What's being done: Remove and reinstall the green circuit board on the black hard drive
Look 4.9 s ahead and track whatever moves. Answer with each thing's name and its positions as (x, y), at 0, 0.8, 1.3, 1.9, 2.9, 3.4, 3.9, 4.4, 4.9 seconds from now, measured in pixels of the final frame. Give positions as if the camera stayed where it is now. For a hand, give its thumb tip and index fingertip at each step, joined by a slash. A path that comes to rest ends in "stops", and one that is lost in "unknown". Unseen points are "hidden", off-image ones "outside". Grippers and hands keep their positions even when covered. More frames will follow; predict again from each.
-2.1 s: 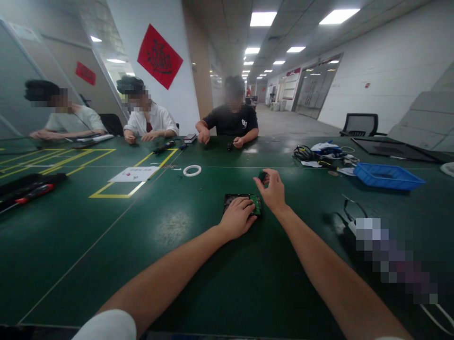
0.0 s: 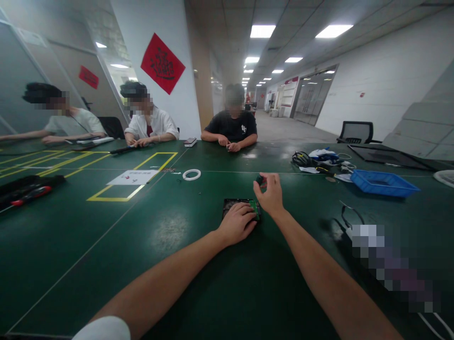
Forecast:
screwdriver with dark green handle: (260, 185) (260, 185) (260, 185) (282, 192) (283, 198) (278, 203) (259, 202) (257, 198) (260, 196)
left hand: (257, 222)/(259, 216) (245, 207)/(245, 208) (196, 191)/(197, 191) (199, 191)/(198, 193) (201, 187)/(200, 190) (225, 180)/(225, 186) (244, 189)/(241, 198) (242, 187)/(238, 199) (247, 190)/(249, 200)
right hand: (257, 182)/(261, 174) (256, 185)/(261, 174) (256, 186)/(263, 172) (279, 188)/(283, 180) (281, 189)/(282, 186) (267, 190)/(268, 191) (243, 194)/(244, 193) (244, 195)/(243, 195) (249, 194)/(249, 195)

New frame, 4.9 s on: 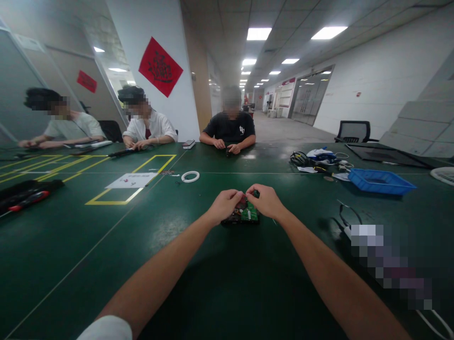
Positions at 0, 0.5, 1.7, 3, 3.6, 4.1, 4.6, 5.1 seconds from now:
screwdriver with dark green handle: (258, 196) (264, 204) (269, 190) (260, 194) (258, 195) (258, 195) (258, 195) (255, 195)
left hand: (245, 191)/(247, 200) (246, 221)/(249, 205) (244, 225)/(249, 209) stops
right hand: (247, 194)/(247, 196) (256, 205)/(256, 207) (269, 172)/(271, 185) (258, 181)/(258, 186) (258, 183)/(252, 192) (256, 185)/(251, 194) (256, 184)/(252, 192) (255, 183)/(250, 186)

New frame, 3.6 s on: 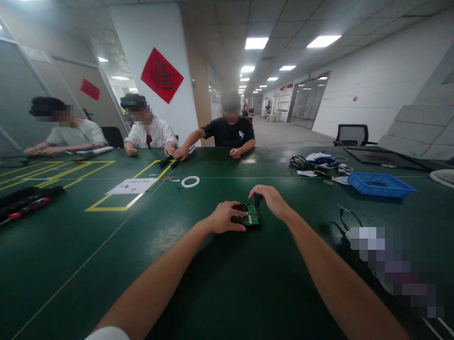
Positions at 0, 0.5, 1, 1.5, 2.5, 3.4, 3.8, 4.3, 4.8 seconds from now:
right hand: (257, 188)/(251, 198) (255, 190)/(251, 199) (255, 189)/(251, 197) (253, 188)/(249, 191) (253, 190)/(248, 192) (256, 185)/(252, 192) (256, 187)/(253, 188) (256, 190)/(252, 194) (255, 192)/(250, 190)

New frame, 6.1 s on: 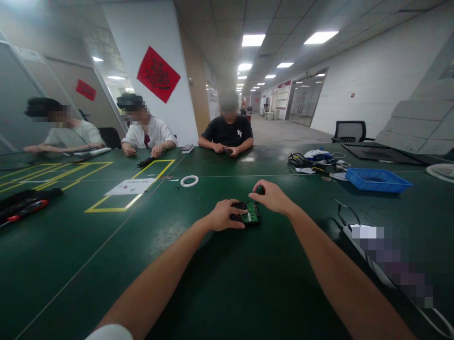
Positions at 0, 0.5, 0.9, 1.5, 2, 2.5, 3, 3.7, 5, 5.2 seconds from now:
left hand: (243, 228)/(247, 212) (244, 228)/(247, 212) (244, 228)/(247, 212) (244, 226)/(247, 211) (246, 219)/(245, 206) stops
right hand: (251, 195)/(255, 192) (251, 197)/(255, 190) (252, 193)/(257, 188) (255, 192)/(253, 185) (255, 186)/(255, 176) (255, 186)/(257, 175) (255, 186)/(261, 178) (256, 187)/(255, 178) stops

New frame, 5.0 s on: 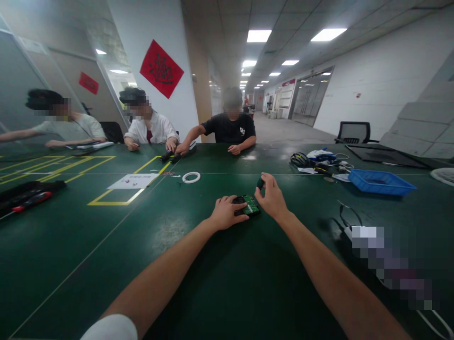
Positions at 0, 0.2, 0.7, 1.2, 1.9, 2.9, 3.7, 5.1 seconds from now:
screwdriver with dark green handle: (260, 186) (259, 188) (258, 187) (260, 188) (260, 188) (260, 189) (273, 185) (284, 197)
left hand: (248, 217)/(246, 204) (248, 217)/(246, 204) (248, 218)/(246, 205) (248, 218)/(246, 204) (248, 218)/(246, 204) (248, 218)/(246, 204) (248, 218)/(245, 203) (194, 193)/(195, 192)
right hand: (258, 188)/(259, 176) (257, 188)/(259, 178) (256, 188)/(259, 178) (258, 188)/(259, 178) (256, 187)/(262, 177) (257, 190)/(261, 177) (267, 184)/(274, 171) (278, 193)/(283, 186)

